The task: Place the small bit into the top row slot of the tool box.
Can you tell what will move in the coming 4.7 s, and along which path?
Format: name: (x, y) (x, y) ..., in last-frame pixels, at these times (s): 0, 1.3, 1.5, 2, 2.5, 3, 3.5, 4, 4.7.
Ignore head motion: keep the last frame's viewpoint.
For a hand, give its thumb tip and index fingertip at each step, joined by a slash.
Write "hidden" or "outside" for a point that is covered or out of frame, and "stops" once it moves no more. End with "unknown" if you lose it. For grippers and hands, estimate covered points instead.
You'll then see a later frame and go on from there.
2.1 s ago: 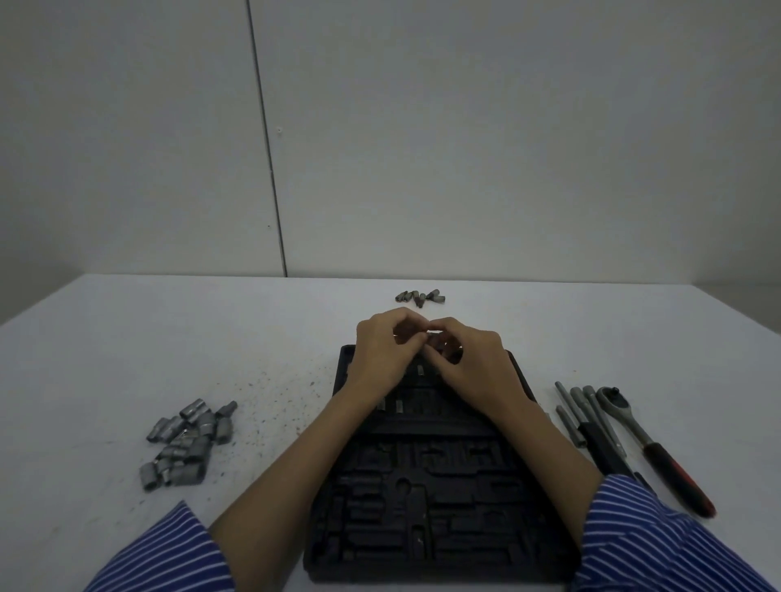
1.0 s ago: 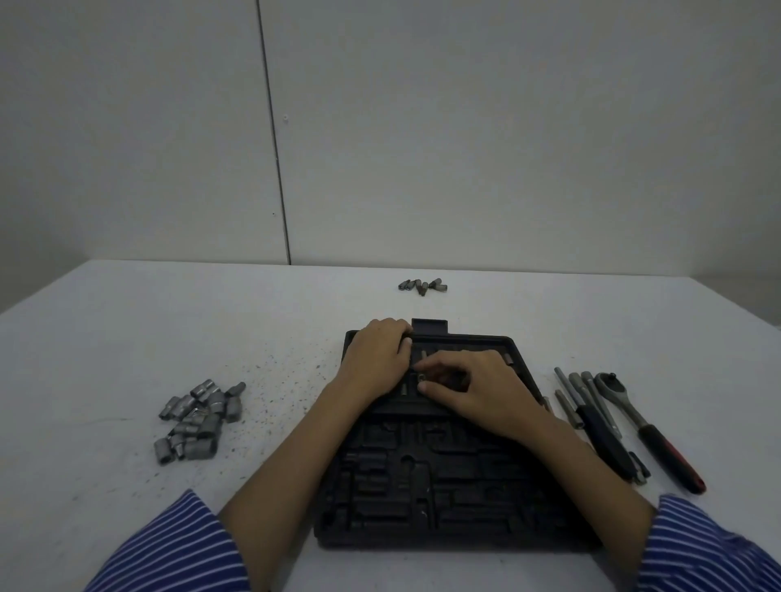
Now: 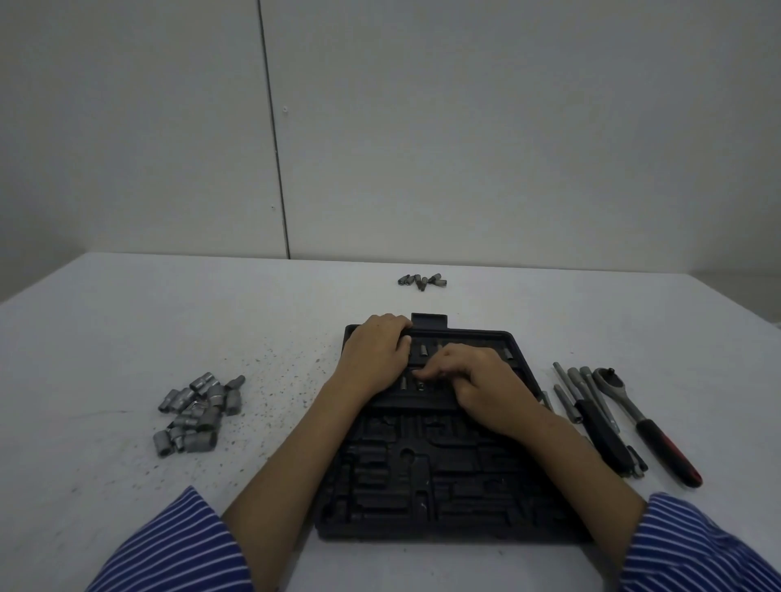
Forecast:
small silver socket bit: (404, 281) (404, 281) (404, 281) (404, 281) (404, 281) (404, 281) (401, 280) (404, 284) (406, 298)
left hand: (407, 330)/(410, 317) (408, 330)/(409, 318) (407, 328)/(406, 318) (406, 309)/(408, 311) (399, 300)/(398, 301) (397, 283)/(399, 266) (396, 280)/(398, 281) (397, 283)/(402, 283) (401, 294)/(404, 293)
right hand: (455, 377)/(414, 376) (469, 374)/(419, 372) (460, 370)/(421, 366) (439, 318)/(428, 308) (424, 311)/(426, 318) (423, 313)/(422, 319) (423, 313)/(422, 318) (423, 314)/(423, 318) (416, 313)/(418, 296)

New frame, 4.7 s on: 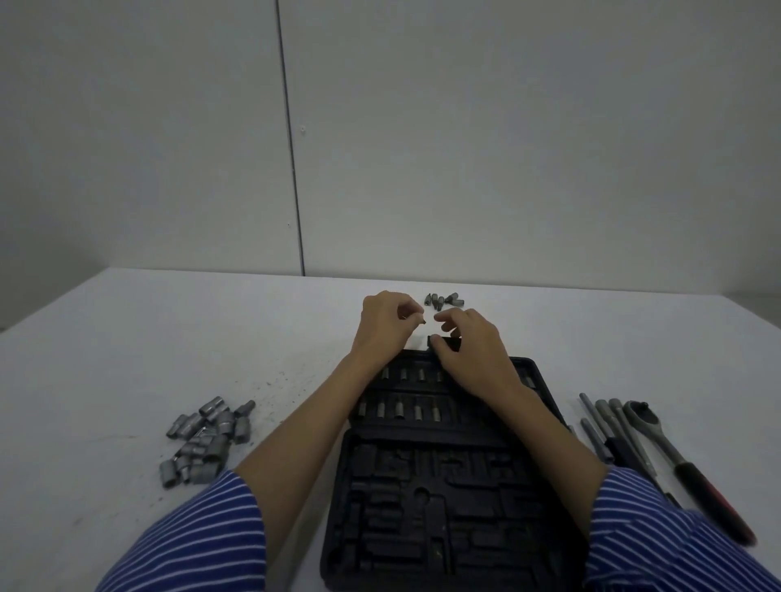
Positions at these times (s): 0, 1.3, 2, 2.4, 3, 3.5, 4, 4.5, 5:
small silver socket bit: (422, 321) (450, 383) (456, 413) stops
left hand: (417, 316)/(421, 315) (438, 359)/(444, 353) (436, 366)/(438, 361) (436, 370)/(439, 366) (437, 371)/(439, 367) (438, 370)/(439, 365) (440, 355)/(441, 352) (429, 325)/(429, 322) (425, 314)/(423, 306)
right hand: (433, 337)/(435, 318) (451, 382)/(444, 370) (462, 409)/(441, 402) (494, 407)/(450, 403) (501, 412)/(451, 403) (494, 406)/(451, 402) (478, 381)/(448, 376) (458, 330)/(449, 329) (447, 332)/(451, 353)

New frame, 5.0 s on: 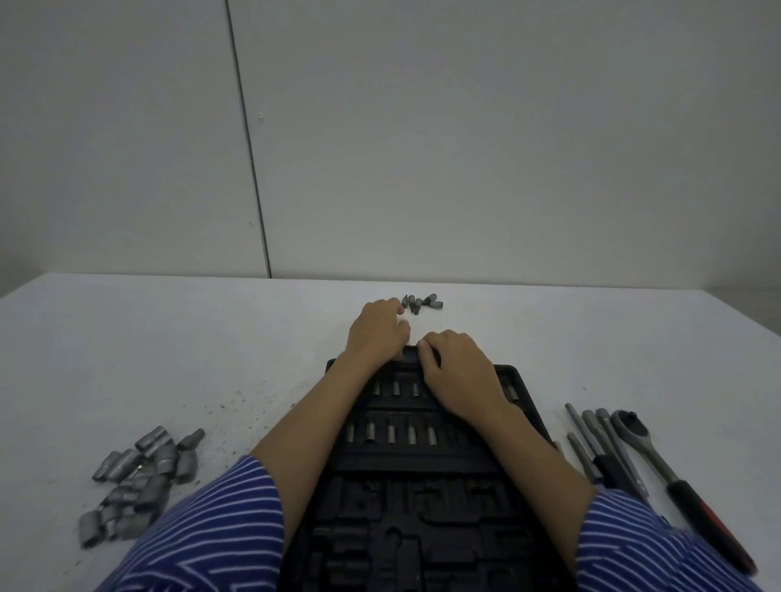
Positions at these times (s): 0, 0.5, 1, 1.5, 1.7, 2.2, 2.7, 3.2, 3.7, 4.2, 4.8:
small silver socket bit: (405, 302) (410, 302) (407, 306) (406, 312) (409, 320) (422, 347) (435, 372) (451, 422) (455, 434) stops
left hand: (401, 319)/(399, 309) (400, 307)/(407, 305) (398, 309)/(407, 310) (397, 313)/(401, 312) (405, 315)/(406, 317) (419, 344)/(422, 341) (430, 359)/(434, 359) (429, 387)/(431, 377) (433, 394)/(433, 384) stops
right hand: (424, 340)/(428, 362) (423, 340)/(426, 358) (424, 339)/(424, 353) (423, 339)/(417, 342) (421, 337)/(420, 319) (415, 355)/(417, 346) (429, 375)/(431, 365) (441, 427)/(446, 406) (467, 407)/(454, 417) (498, 425)/(451, 425) (497, 432)/(449, 427)

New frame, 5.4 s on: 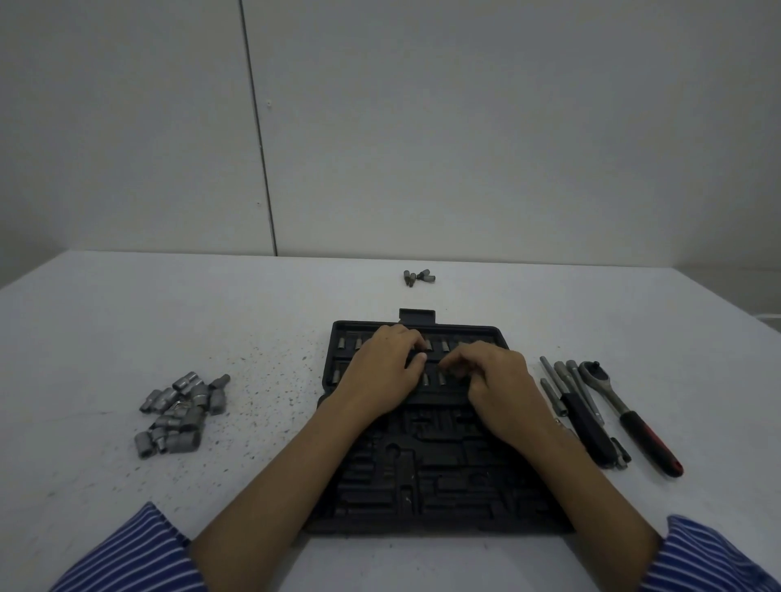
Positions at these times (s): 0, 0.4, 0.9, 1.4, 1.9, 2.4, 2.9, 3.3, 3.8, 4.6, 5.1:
left hand: (425, 348)/(426, 340) (425, 348)/(426, 340) (424, 346)/(426, 341) (423, 335)/(424, 337) (400, 298)/(404, 297) (396, 291)/(400, 290) (394, 282)/(407, 259) (396, 277)/(409, 277) (393, 278)/(403, 274) (394, 284)/(398, 284) (407, 289)/(412, 284)
right hand: (482, 374)/(441, 367) (479, 374)/(438, 367) (473, 367)/(439, 368) (446, 356)/(434, 361) (429, 302)/(421, 297) (416, 303)/(417, 316) (414, 304)/(415, 317) (414, 303)/(415, 316) (414, 302)/(415, 316) (415, 303)/(417, 318) (409, 303)/(415, 281)

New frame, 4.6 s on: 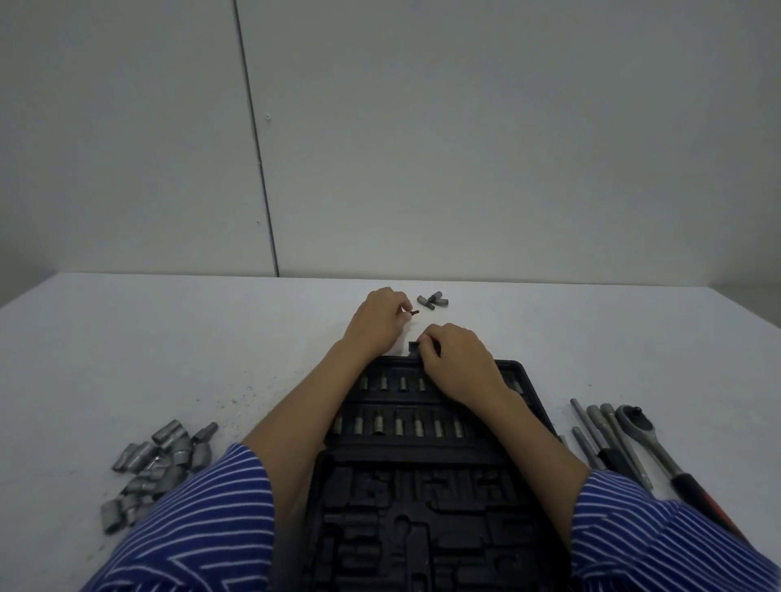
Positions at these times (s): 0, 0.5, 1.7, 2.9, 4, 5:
small silver socket bit: (410, 312) (426, 320) (476, 405) (481, 430) stops
left hand: (404, 311)/(407, 310) (418, 320)/(424, 314) (451, 382)/(457, 376) (457, 394)/(459, 381) (457, 394)/(457, 381) (444, 370)/(444, 363)
right hand: (427, 335)/(429, 350) (420, 337)/(427, 310) (470, 411)/(465, 386) (513, 412)/(478, 420) (520, 414)/(477, 412) (481, 374)/(453, 374)

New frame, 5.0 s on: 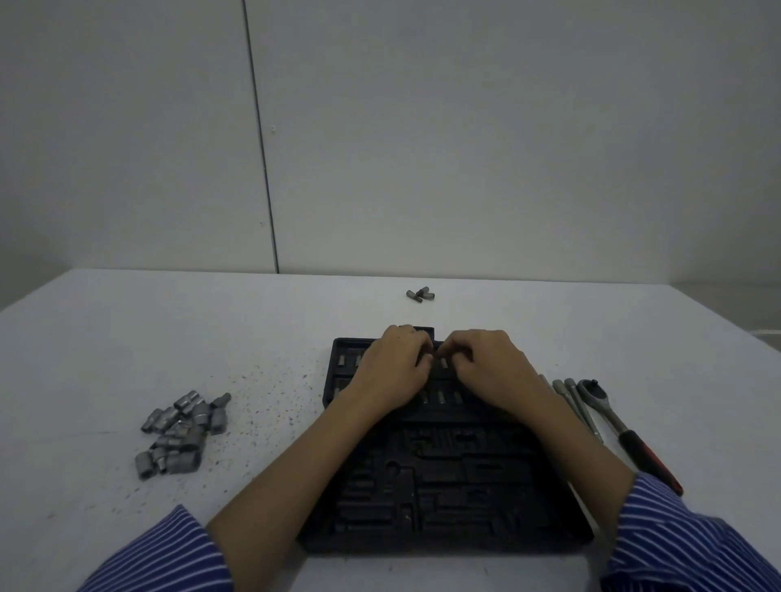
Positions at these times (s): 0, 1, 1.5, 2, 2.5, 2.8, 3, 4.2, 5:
small silver socket bit: (412, 295) (412, 295) (416, 295) (415, 298) (412, 302) (410, 303) (407, 303) (445, 330) (477, 373)
left hand: (429, 349)/(429, 344) (404, 304)/(405, 300) (406, 300)/(416, 290) (403, 299)/(412, 299) (411, 299)/(415, 304) (403, 305)/(411, 312) (399, 307)/(411, 309) (437, 322)/(442, 321) (455, 360)/(455, 354)
right hand: (460, 351)/(437, 353) (418, 313)/(424, 333) (419, 317)/(423, 333) (420, 316)/(422, 332) (420, 318)/(422, 334) (420, 317)/(422, 334) (418, 316)/(423, 335) (436, 329)/(437, 328) (475, 368)/(464, 360)

